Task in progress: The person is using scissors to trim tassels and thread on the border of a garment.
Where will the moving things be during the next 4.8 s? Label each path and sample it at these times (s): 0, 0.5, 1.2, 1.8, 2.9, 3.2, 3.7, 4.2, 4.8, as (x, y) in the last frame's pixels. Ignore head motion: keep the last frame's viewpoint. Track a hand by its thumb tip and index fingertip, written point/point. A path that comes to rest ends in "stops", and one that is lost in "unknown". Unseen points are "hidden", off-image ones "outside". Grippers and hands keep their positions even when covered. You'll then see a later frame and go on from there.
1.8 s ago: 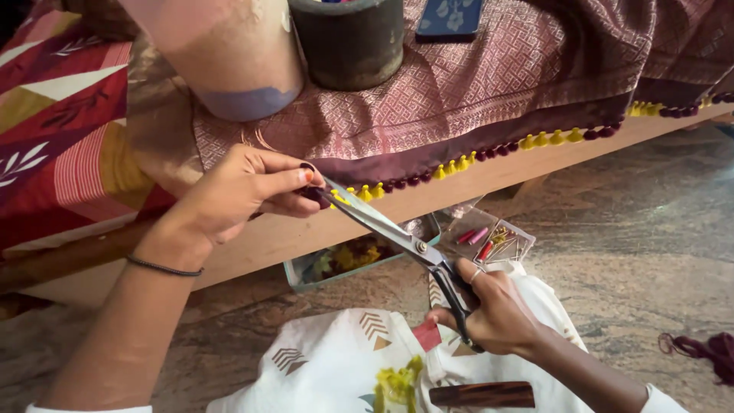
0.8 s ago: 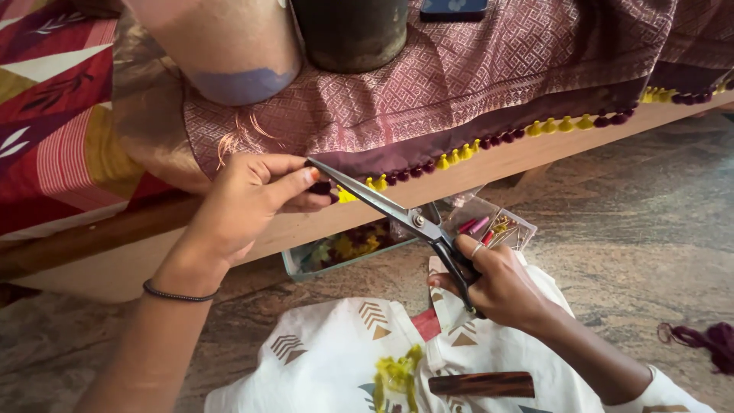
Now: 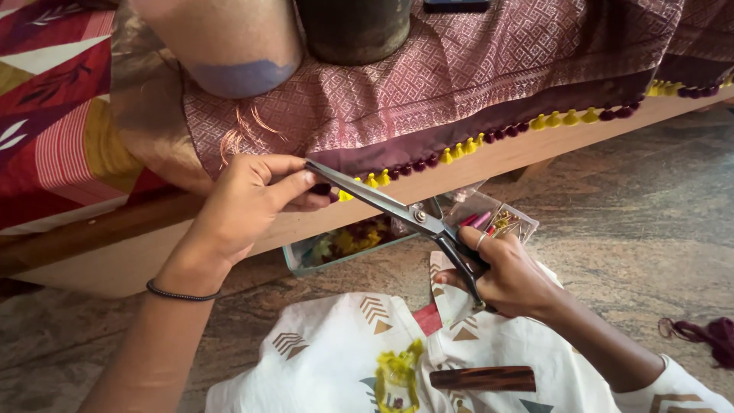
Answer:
left hand: (313, 177)/(329, 175) (307, 179)/(324, 179) (312, 187)/(326, 186) (302, 184)/(317, 181) (309, 186)/(323, 189) (307, 189)/(321, 185) (306, 195)/(321, 188) stops
right hand: (437, 280)/(460, 262) (441, 276)/(466, 263) (445, 269)/(476, 252) (452, 287)/(467, 254) (433, 284)/(463, 269) (438, 293)/(470, 269) (435, 291)/(469, 270) (437, 286)/(468, 270) (441, 285)/(463, 262)

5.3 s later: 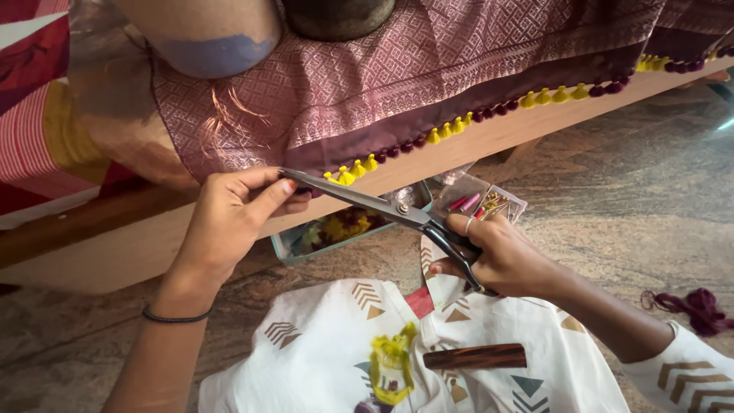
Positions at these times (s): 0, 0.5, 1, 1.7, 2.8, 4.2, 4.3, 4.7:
large black-handled metal scissors: (403, 212) (410, 209) (411, 205) (408, 205) (410, 202) outside (451, 401) (461, 224)
left hand: (290, 184)/(307, 181) (289, 182)/(305, 177) (288, 188)/(305, 185) (291, 190)/(307, 186) (293, 190)/(308, 185) (298, 205)/(304, 200) (300, 199)/(298, 201) (310, 197)/(314, 198)
right hand: (432, 268)/(455, 250) (441, 277)/(468, 249) (448, 262)/(466, 235) (445, 270)/(465, 236) (447, 261)/(475, 230) outside/(489, 412) (514, 411)/(499, 391) (509, 251)/(513, 232)

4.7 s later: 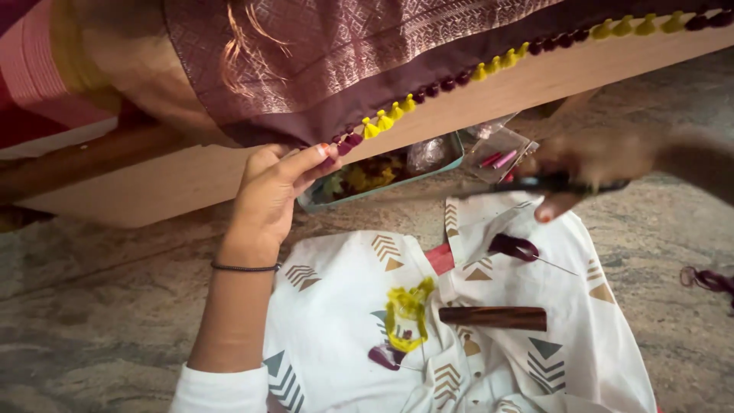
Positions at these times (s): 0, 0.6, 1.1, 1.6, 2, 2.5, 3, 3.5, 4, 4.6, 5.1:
large black-handled metal scissors: (487, 189) (466, 145) (454, 137) (469, 152) (471, 141) (468, 137) (459, 134) (457, 133) (464, 136) (469, 190) (467, 169)
left hand: (321, 150)/(325, 152) (318, 149)/(325, 149) (316, 152)/(319, 155) (303, 137)/(315, 140) (317, 148)/(325, 155) (323, 152)/(329, 155) (320, 152)/(324, 154) (322, 150)/(327, 153) (323, 150)/(327, 153) (303, 150)/(305, 150) (316, 148)/(305, 153)
right hand: (540, 222)/(546, 200) (532, 178)/(530, 154) (515, 172)/(517, 151) (536, 181)/(523, 146) (534, 175)/(522, 132) (532, 169)/(522, 136) (521, 162)/(506, 130) (521, 162)/(533, 144) (524, 166)/(511, 118) (523, 221)/(532, 192) (524, 203)/(527, 176)

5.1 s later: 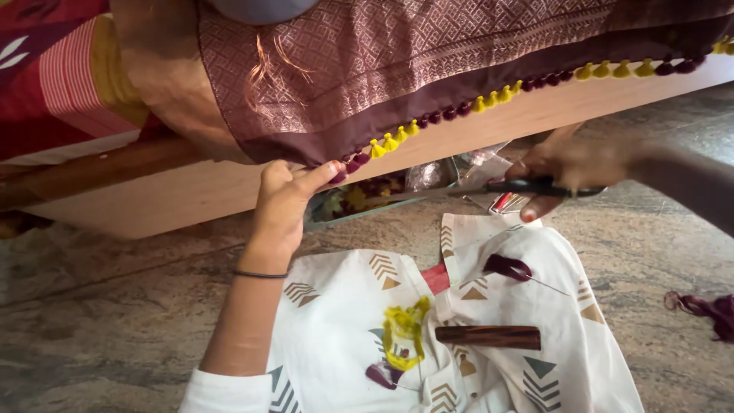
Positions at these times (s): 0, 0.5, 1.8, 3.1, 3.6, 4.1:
large black-handled metal scissors: (468, 190) (475, 165) (459, 158) (474, 188) hidden hidden
left hand: (332, 167)/(322, 171) (336, 176)/(333, 176) (336, 176)/(342, 179) (312, 159)/(326, 165) (336, 179)/(336, 173) (331, 177)/(330, 171)
right hand: (521, 221)/(522, 198) (523, 193)/(510, 166) (515, 189)/(513, 169) (516, 218)/(531, 204) (514, 407)/(516, 381) (439, 408)/(439, 366)

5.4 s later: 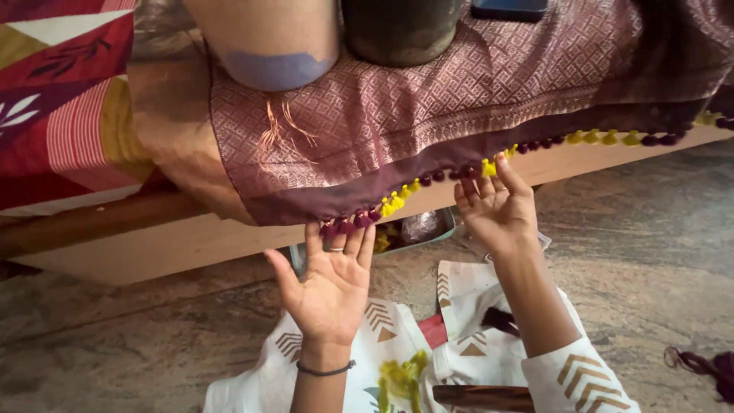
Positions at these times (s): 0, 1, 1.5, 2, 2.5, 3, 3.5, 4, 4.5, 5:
large black-handled metal scissors: hidden hidden hidden outside outside outside (480, 274) (454, 243) (442, 233) (443, 233)
left hand: (263, 253)/(316, 216) (293, 234)/(330, 210) (330, 221)/(339, 219) (291, 227)/(338, 205) (339, 213)/(342, 216) (351, 218)/(350, 218) (346, 230)/(346, 224) (333, 230)/(339, 230) stops
right hand: (504, 160)/(493, 163) (546, 139)/(541, 139) (489, 180)/(487, 179) outside/(458, 411) outside outside (531, 320)/(525, 298) (511, 276)/(496, 226) (498, 263)/(503, 239) (494, 266)/(521, 241)

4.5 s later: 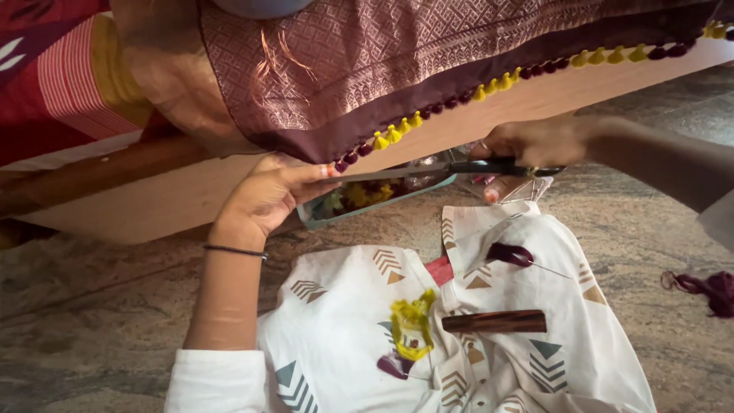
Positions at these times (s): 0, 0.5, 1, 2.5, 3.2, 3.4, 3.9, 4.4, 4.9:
large black-handled metal scissors: (434, 169) (434, 168) (448, 181) (457, 173) (444, 165) (444, 165) (456, 169) (449, 169) (450, 170)
right hand: (489, 195)/(496, 175) (485, 199)/(513, 174) (498, 209)/(522, 193) (510, 203)/(519, 184) (494, 198)/(510, 179) (491, 199)/(495, 180) (516, 201)/(504, 171) (497, 203)/(495, 186) (502, 206)/(494, 184)

